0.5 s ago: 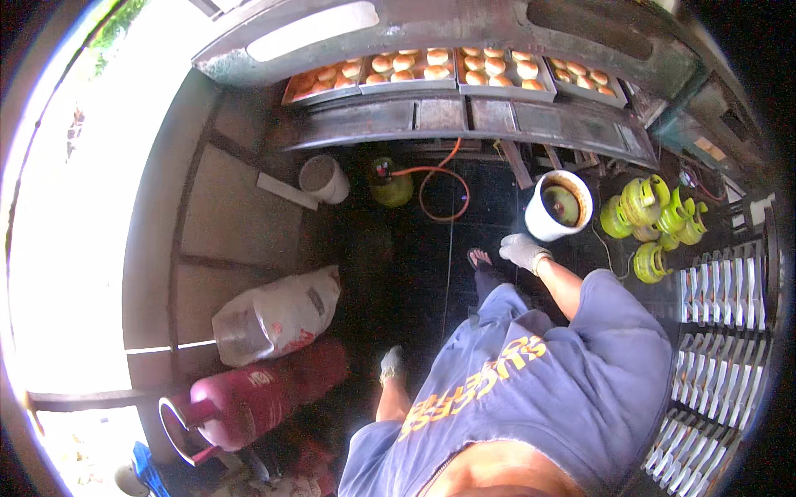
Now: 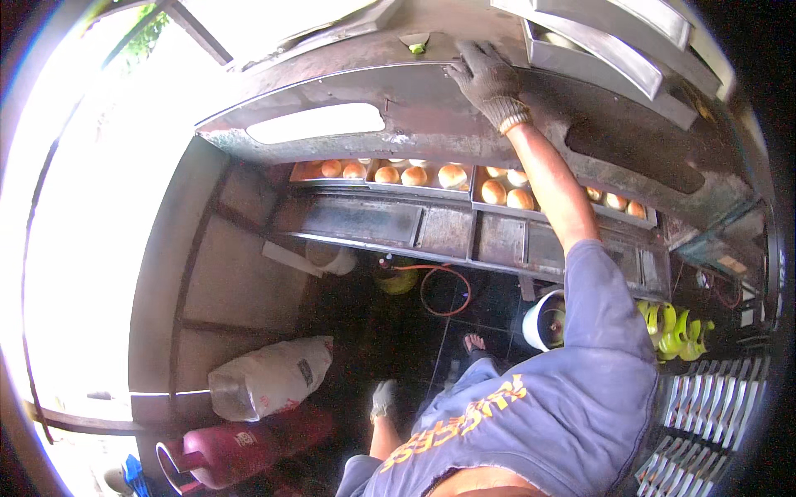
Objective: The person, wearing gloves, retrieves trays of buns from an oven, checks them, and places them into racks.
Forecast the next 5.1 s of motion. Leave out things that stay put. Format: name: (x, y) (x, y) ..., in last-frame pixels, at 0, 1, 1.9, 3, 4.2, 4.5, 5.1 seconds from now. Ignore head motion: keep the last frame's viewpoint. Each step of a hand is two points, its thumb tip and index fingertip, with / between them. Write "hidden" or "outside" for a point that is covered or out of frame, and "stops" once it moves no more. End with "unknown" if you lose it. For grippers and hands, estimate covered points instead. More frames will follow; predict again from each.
metal oven door: (473, 124) (457, 182) (476, 233) stops
metal tray of nine buns: hidden (317, 127) (317, 127) (274, 186) stops
metal tray of seven buns: hidden (425, 123) (425, 123) (408, 176) (399, 180) stops
metal tray of nine buns: hidden (550, 139) (550, 139) hidden (540, 144) (548, 149) (553, 197)
metal tray of golden buns: hidden (651, 172) (651, 172) hidden (661, 175) (661, 180) (672, 238)
left hand: (398, 388)/(396, 384) (369, 403)/(371, 398) (298, 353)/(299, 350) (291, 379)/(294, 376) (401, 360)/(406, 357) (388, 367)/(393, 363) (416, 412)/(419, 405)
right hand: (458, 61)/(461, 43) (514, 228)/(503, 209) (377, 157)/(385, 133) (307, 228)/(323, 220) (597, 151)/(604, 139) (603, 161)/(610, 153) (608, 282)/(627, 281)

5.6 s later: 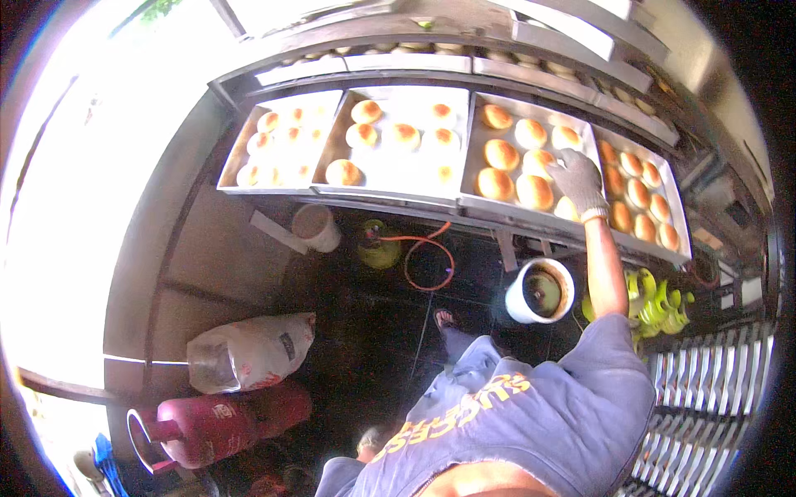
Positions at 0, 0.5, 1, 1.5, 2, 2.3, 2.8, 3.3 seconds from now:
green-handled scraper: (425, 24) (347, 89) (281, 166) (273, 163) (288, 167) (308, 164) (342, 161) (364, 150)
round golden bun: (343, 173) (343, 173) (343, 173) (343, 173) (343, 173) (343, 173) (329, 161) (342, 170)
left hand: (379, 419)/(375, 419) (345, 361)/(346, 365) (296, 364)/(301, 368) (307, 392)/(309, 393) (286, 352)/(289, 353) (286, 351)/(290, 351) (365, 396)/(372, 402) (385, 411)/(392, 412)
right hand: (551, 164)/(559, 159) (430, 37)/(421, 19) (307, 162)/(291, 161) (286, 165)/(281, 160) (307, 169)/(301, 160) (370, 179)/(356, 170) (356, 164)/(351, 160) (373, 158)/(364, 151)

